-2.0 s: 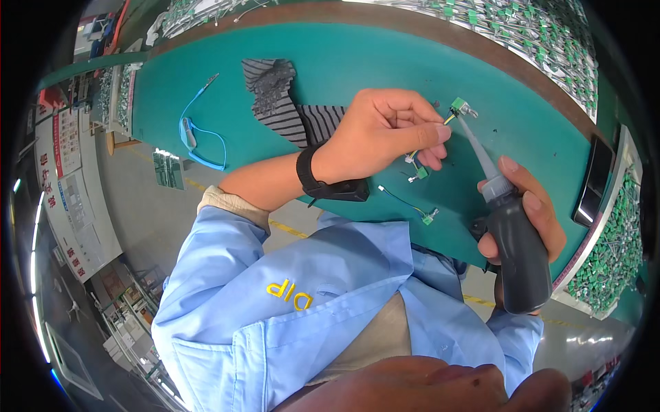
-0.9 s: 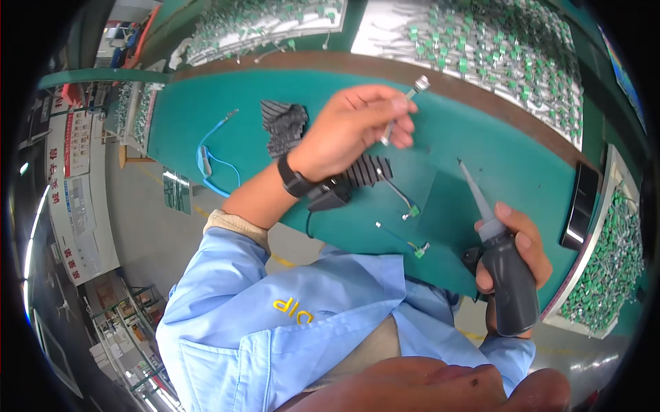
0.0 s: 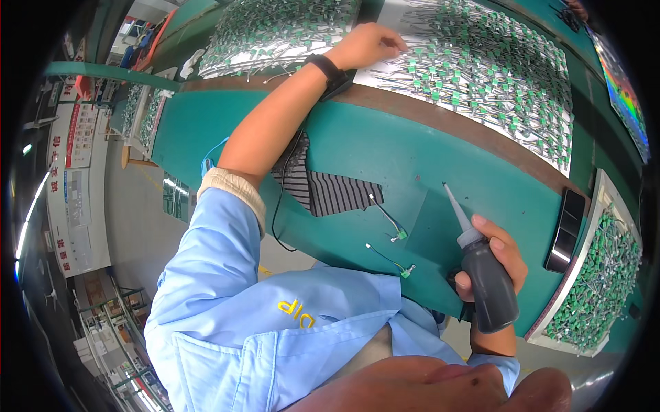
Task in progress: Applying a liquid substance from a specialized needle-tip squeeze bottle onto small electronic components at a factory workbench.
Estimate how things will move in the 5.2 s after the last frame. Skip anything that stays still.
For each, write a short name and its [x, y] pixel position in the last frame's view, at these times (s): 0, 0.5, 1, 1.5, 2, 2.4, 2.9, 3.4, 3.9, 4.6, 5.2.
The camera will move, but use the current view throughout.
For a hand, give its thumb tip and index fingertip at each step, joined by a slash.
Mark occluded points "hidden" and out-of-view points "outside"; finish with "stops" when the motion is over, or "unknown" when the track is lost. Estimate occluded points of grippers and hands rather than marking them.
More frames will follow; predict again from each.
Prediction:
dark needle-tip squeeze bottle: [487, 276] [495, 260] [490, 262] [506, 231] [487, 220] [494, 220] [482, 222] [441, 272] [510, 269] [531, 246] [531, 246]
gray striped cloth: [311, 187] [311, 187] [322, 163] [397, 152] [401, 158] [401, 175] [338, 158] [339, 133] [262, 151] [292, 140] [292, 140]
left hand: [398, 51]/[402, 47] [283, 125]/[276, 110] [327, 138]/[307, 110] [398, 130]/[415, 129] [396, 138]/[415, 141] [371, 167]/[399, 151] [351, 149]/[361, 141] [329, 124]/[348, 120] [256, 120]/[267, 114] [247, 121]/[246, 114] [356, 251]/[391, 208]
right hand: [448, 283]/[495, 240] [471, 263]/[516, 227] [465, 266]/[509, 228] [494, 251]/[506, 188] [468, 230]/[484, 179] [480, 229]/[485, 180] [452, 235]/[468, 189] [420, 270]/[436, 248] [490, 293]/[497, 236] [617, 237]/[628, 217] [589, 273]/[614, 223]

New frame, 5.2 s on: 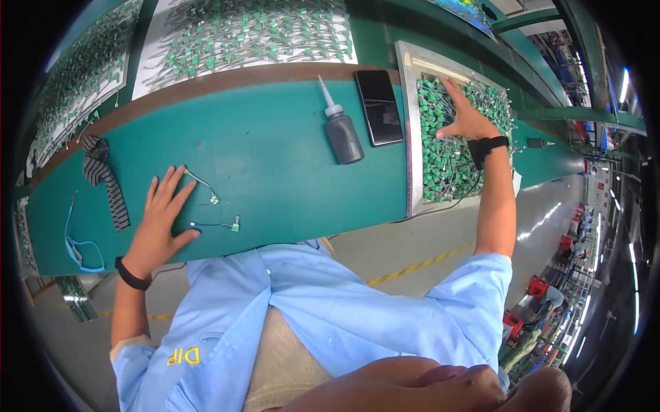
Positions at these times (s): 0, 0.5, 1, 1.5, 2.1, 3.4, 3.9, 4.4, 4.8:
bunch of green wired circuit boards: [441, 105] [441, 110] [444, 115] [447, 118] [477, 109] [551, 82] [206, 150] [218, 157] [218, 157]
left hand: [190, 234]/[191, 180] [183, 237]/[174, 185] [183, 232]/[174, 183] [180, 226]/[172, 183] [176, 226]/[169, 186] [199, 233]/[184, 175] [211, 230]/[162, 167] [203, 234]/[191, 170] [198, 243]/[160, 176]
right hand: [439, 130]/[442, 79] [448, 150]/[430, 90] [445, 141]/[437, 96] [445, 142]/[449, 102] [469, 137]/[471, 120] [524, 100]/[514, 92] [219, 164]/[191, 127] [299, 93]/[300, 42] [439, 113]/[449, 86]

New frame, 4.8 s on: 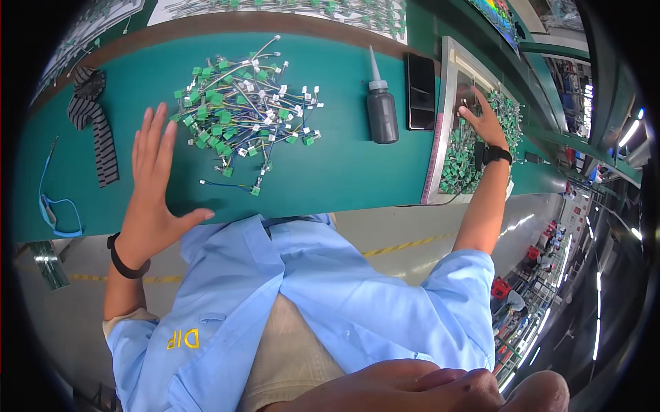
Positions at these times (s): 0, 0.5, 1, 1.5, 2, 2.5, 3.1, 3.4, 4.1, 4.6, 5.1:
bunch of green wired circuit boards: [459, 163] [459, 163] [459, 163] [455, 162] [454, 156] [461, 151] [527, 140] [541, 132] [241, 97] stops
left hand: [209, 209]/[177, 120] [198, 86]/[203, 37] [204, 89]/[220, 44] [189, 107]/[202, 54] unknown
right hand: [463, 109]/[476, 88] [476, 122]/[472, 95] [468, 170]/[470, 120] [457, 188]/[456, 129] [463, 173]/[456, 132] [465, 159]/[468, 138] [516, 147]/[530, 134] [529, 133]/[543, 120] [305, 97]/[302, 30] [413, 91]/[433, 76] [365, 105]/[385, 84]

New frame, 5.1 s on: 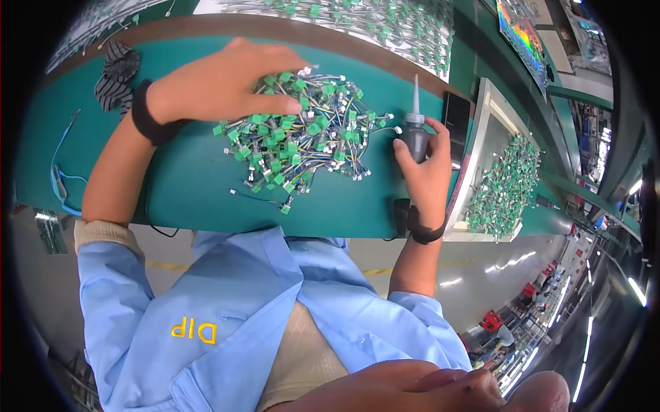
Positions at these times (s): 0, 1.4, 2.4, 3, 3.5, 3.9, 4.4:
dark needle-tip squeeze bottle: [414, 140] [400, 82] [406, 89] [406, 89] [406, 89] [433, 87] [392, 86]
small green circuit board with wires: hidden hidden [294, 79] [324, 141] [291, 151] [286, 102] [306, 126]
left hand: [288, 105]/[304, 67] [280, 60]/[283, 54] [281, 93]/[306, 85] [299, 165]/[304, 166] [290, 145]/[300, 157] [285, 96]/[301, 105] [295, 131]/[303, 146]
right hand: [403, 143]/[424, 124] [389, 94]/[413, 68] [427, 99]/[455, 86] [323, 153]/[331, 126] [439, 129]/[464, 116] [398, 98]/[415, 76] [345, 118]/[364, 60]

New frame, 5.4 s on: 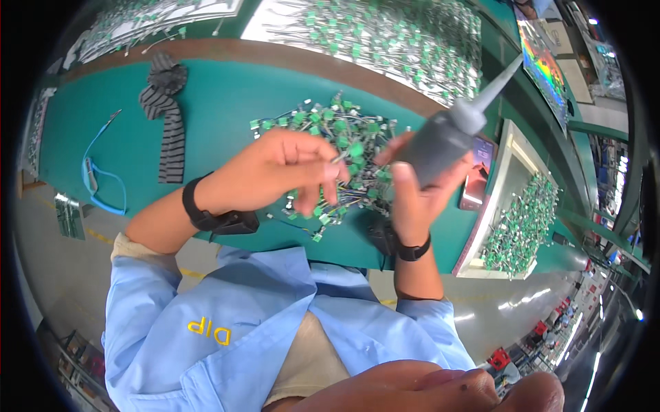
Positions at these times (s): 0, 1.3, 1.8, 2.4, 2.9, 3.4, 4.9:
dark needle-tip squeeze bottle: [440, 144] [410, 245] [407, 243] [409, 241] [409, 242] [409, 240] [423, 249]
small green circuit board with wires: [348, 154] [335, 131] stops
left hand: [337, 164]/[344, 178] [325, 144]/[333, 159] [327, 147]/[327, 162] [328, 148]/[330, 162] [326, 145]/[331, 161] [325, 144]/[332, 160] [320, 131]/[337, 155]
right hand: [401, 166]/[451, 124] [387, 276]/[452, 238] [380, 272]/[446, 233] [383, 270]/[447, 232] [381, 273]/[447, 232] [379, 268]/[442, 227] [414, 286]/[460, 232]

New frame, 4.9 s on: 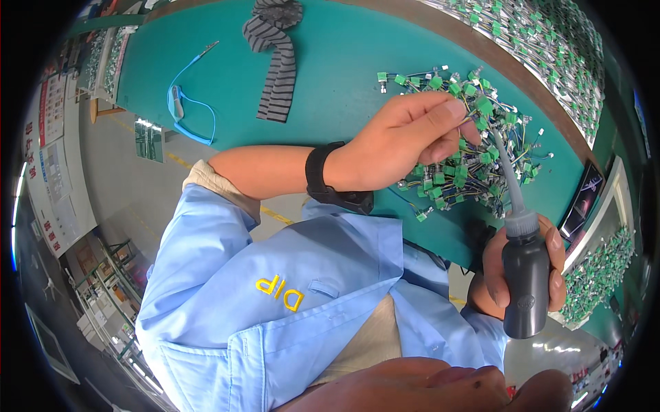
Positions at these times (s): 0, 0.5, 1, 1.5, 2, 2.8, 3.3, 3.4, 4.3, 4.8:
dark needle-tip squeeze bottle: [525, 273] [527, 281] [540, 281] [537, 277] [521, 277] [520, 264] [519, 264] [522, 265] [525, 266] [531, 261]
small green circuit board with wires: [474, 112] [472, 105] [483, 95] [474, 90] [477, 98] [485, 111] [485, 111] [487, 112] outside outside
left hand: [460, 109]/[471, 140] [455, 94]/[475, 133] [464, 92]/[491, 127] [459, 87]/[466, 115] [465, 103]/[483, 119] [464, 126]/[475, 127] [465, 124]/[477, 127] [466, 125]/[478, 128] outside outside
right hand: [504, 310]/[563, 269] [504, 312]/[557, 284] [502, 315]/[553, 317] [496, 311]/[554, 308] [507, 301]/[568, 278] [484, 275]/[557, 274] [486, 279]/[556, 277] [487, 280]/[558, 278] [487, 280]/[559, 262] [488, 274]/[563, 256]

